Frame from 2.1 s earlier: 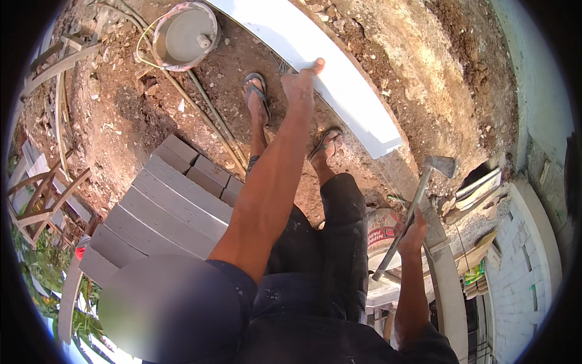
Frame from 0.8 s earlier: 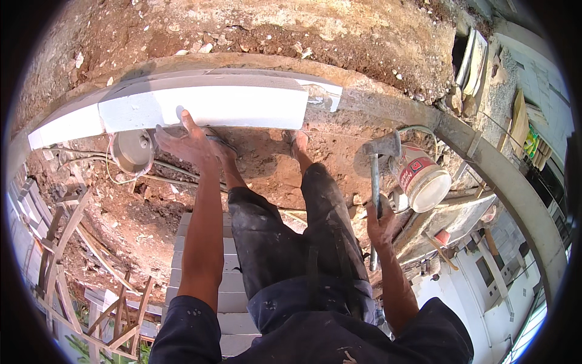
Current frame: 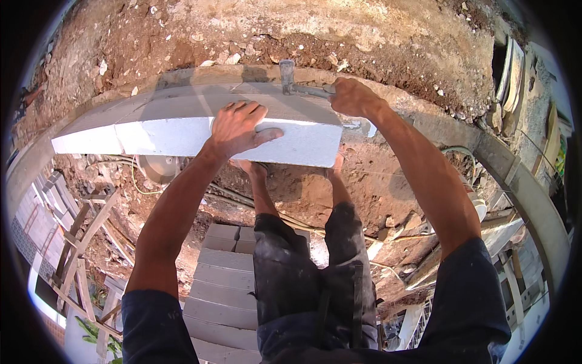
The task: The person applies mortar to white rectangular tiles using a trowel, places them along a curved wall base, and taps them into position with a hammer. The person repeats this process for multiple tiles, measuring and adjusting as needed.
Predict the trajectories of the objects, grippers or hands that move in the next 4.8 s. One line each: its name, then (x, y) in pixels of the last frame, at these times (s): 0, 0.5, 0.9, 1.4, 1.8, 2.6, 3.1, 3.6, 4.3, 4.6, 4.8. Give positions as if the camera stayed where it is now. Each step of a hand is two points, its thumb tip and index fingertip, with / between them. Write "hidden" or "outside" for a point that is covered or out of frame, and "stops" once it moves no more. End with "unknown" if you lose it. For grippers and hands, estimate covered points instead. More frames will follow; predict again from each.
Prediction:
metal-handled hatchet hammer: (309, 90) (411, 122) (377, 170) (317, 161) (242, 132) (177, 120) (187, 123) stops
left hand: (277, 136)/(261, 113) (273, 127)/(263, 101) (214, 142)/(197, 159) (235, 120)/(215, 143) (235, 184)/(222, 182) (226, 223)/(229, 219) (220, 250)/(216, 246) (197, 256)/(197, 253) (197, 287)/(195, 280) (230, 268)/(222, 257) (242, 274)/(235, 265)
right hand: (328, 94)/(336, 93) (418, 155)/(423, 148) (384, 195)/(389, 190) (338, 181)/(346, 175) (274, 142)/(292, 126) (214, 117)/(209, 99) (324, 199)/(333, 197) (374, 256)/(375, 257) (367, 250)/(368, 247) (395, 223)/(395, 227) (405, 205)/(409, 204)

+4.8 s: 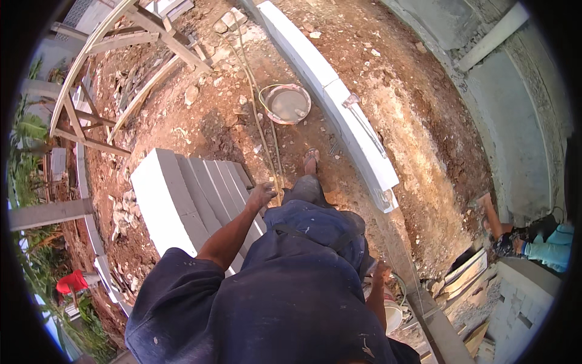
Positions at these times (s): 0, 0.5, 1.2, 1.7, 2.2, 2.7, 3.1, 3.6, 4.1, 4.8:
orange tape measure: hidden hidden hidden (167, 204) (167, 204) (180, 164) (191, 245) (204, 361) (317, 303) (340, 271)
left hand: (275, 196)/(275, 188) (261, 196)/(256, 189) (227, 255)/(211, 254) (239, 285)/(221, 284) (260, 305)/(260, 304) (355, 337)/(354, 336) (308, 326)/(311, 325) (267, 317)/(270, 312) (300, 280)/(305, 273) (354, 270)/(347, 265)
right hand: (377, 258)/(376, 263) (415, 191)/(416, 197) (231, 192)/(239, 189) (200, 273)/(202, 268) (160, 237)/(157, 237) (187, 168)/(177, 162) (192, 248)/(181, 242) outside/(190, 349) (320, 316)/(320, 293) (358, 265)/(352, 264)

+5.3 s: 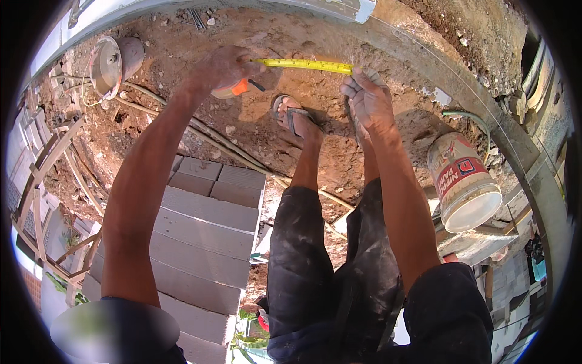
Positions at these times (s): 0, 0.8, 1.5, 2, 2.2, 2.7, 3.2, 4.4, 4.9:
orange tape measure: (231, 86) (215, 27) (223, 22) (309, 159) (323, 219) (347, 303) (335, 301) (304, 303) (284, 285)
small white block offcut: (170, 253) (170, 253) (170, 253) (170, 253) (170, 253) (170, 253) (170, 253) (179, 254) (224, 252)
left hand: (261, 71)/(243, 61) (228, 6)/outside outside (304, 147)/(288, 141) (307, 213)/(307, 214) (321, 308)/(328, 300) (322, 300)/(328, 296) (292, 300)/(298, 298) (270, 282)/(275, 279)
right hand: (357, 70)/(354, 71) (362, 31)/(366, 31) (370, 32)/(369, 30) (378, 108)/(381, 99) (349, 145)/(351, 128) (299, 280)/(298, 269) (236, 273)/(229, 267) (188, 264)/(161, 254) (226, 262)/(210, 250)

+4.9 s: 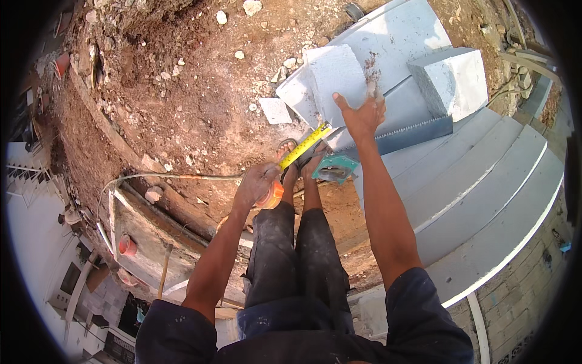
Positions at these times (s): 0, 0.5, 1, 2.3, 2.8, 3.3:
orange tape measure: (269, 194) (290, 139) (291, 141) (205, 197) (204, 195) hidden
small white block offcut: (337, 84) (337, 80) (337, 80) (329, 82) outside outside
left hand: (276, 170)/(277, 175) (313, 122)/(303, 130) (311, 131)/(302, 133) (204, 179)/(207, 177) (210, 169)/(207, 171) (251, 92)/(245, 96)
right hand: (339, 100)/(371, 92) (369, 111)/(373, 109) (374, 110)/(373, 111) (312, 96)/(361, 93) (344, 1)/(377, 2) (470, 63)/(477, 84)

